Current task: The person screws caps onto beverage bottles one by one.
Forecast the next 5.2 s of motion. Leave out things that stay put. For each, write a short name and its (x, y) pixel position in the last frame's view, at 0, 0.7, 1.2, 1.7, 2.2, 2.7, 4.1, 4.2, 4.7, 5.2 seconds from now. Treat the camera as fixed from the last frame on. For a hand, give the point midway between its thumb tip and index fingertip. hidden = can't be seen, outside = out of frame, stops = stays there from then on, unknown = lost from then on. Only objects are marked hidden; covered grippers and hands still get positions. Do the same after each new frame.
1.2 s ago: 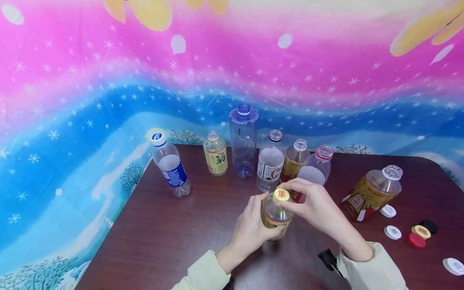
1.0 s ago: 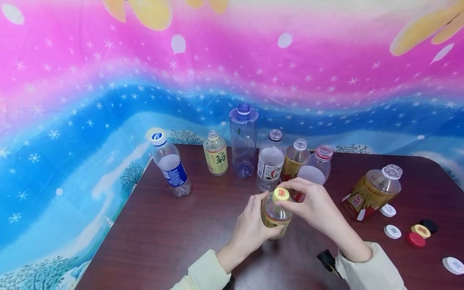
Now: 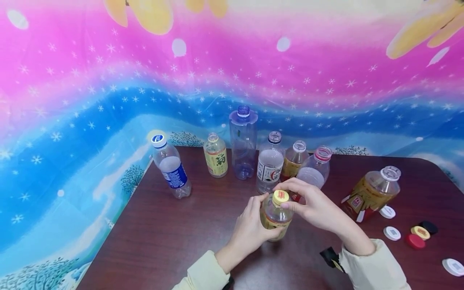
small yellow-labeled tea bottle: (276, 218) (275, 218) (275, 218) (275, 218) (274, 219) (274, 221) (181, 200) (180, 200) (178, 197) (179, 195)
yellow bottle cap: (281, 197) (281, 196) (281, 196) (281, 197) (280, 197) (279, 199) (173, 177) (173, 177) (169, 175) (169, 173)
left hand: (278, 212) (279, 211) (279, 211) (279, 211) (279, 211) (280, 214) (176, 192) (175, 191) (170, 189) (172, 187)
right hand: (279, 198) (280, 197) (279, 197) (279, 199) (278, 200) (277, 201) (380, 219) (390, 220) (435, 229) (424, 234)

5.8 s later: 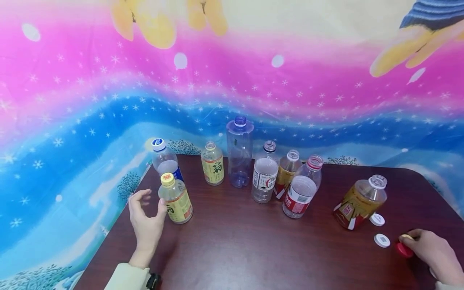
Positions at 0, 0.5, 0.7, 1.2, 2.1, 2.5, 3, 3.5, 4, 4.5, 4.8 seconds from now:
small yellow-labeled tea bottle: (212, 164) (212, 164) (212, 164) (213, 164) (214, 172) (227, 194) (253, 217) (268, 231) stops
yellow bottle cap: (406, 238) (410, 234) (412, 232) (409, 228) (396, 220) (378, 210) (347, 209) (300, 205) (280, 209) (275, 210) (273, 209)
left hand: (159, 196) (220, 187) (217, 168) (214, 155) (216, 162) (229, 183) (257, 208) (273, 223) stops

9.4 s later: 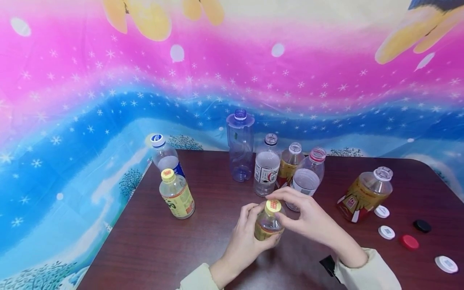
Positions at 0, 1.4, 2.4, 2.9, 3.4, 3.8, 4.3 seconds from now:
small yellow-labeled tea bottle: (268, 226) (269, 227) (245, 203) (220, 181) (214, 173) (211, 174) (211, 176)
yellow bottle cap: (273, 205) (272, 207) (243, 179) (215, 158) (209, 152) (207, 153) (207, 155)
left hand: (276, 221) (272, 222) (246, 195) (221, 172) (213, 165) stops
right hand: (274, 207) (273, 209) (310, 212) (387, 206) (399, 202) (388, 208) (385, 218)

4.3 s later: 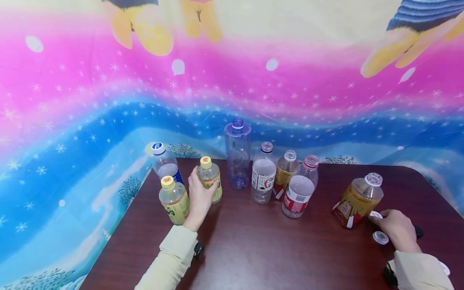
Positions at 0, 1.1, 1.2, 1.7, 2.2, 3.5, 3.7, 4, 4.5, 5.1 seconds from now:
tall translucent purple bottle: (238, 155) (238, 155) (238, 155) (238, 155) (238, 155) (238, 155) (237, 156) (235, 162) (233, 173) (251, 196)
white bottle cap: (376, 216) (378, 218) (379, 219) (385, 218) (384, 217) (384, 218) (385, 217) (392, 216) (401, 213) (417, 188)
left hand: (210, 173) (209, 171) (210, 170) (220, 156) (229, 135) (236, 137) (236, 138) (233, 142) (231, 154) (248, 175)
right hand: (379, 222) (382, 225) (383, 225) (390, 222) (391, 220) (389, 219) (391, 219) (396, 217) (405, 213) (416, 187)

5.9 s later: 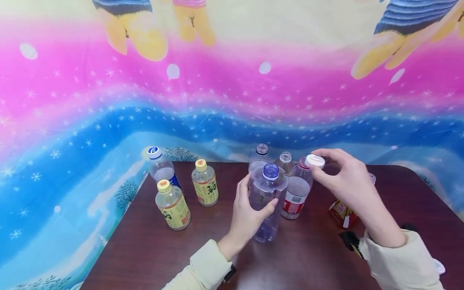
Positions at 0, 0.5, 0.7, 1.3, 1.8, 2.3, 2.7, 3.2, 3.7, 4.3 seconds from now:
white bottle cap: (315, 161) (278, 164) (275, 165) (272, 167) stops
right hand: (315, 161) (278, 165) (275, 166) (271, 169) stops

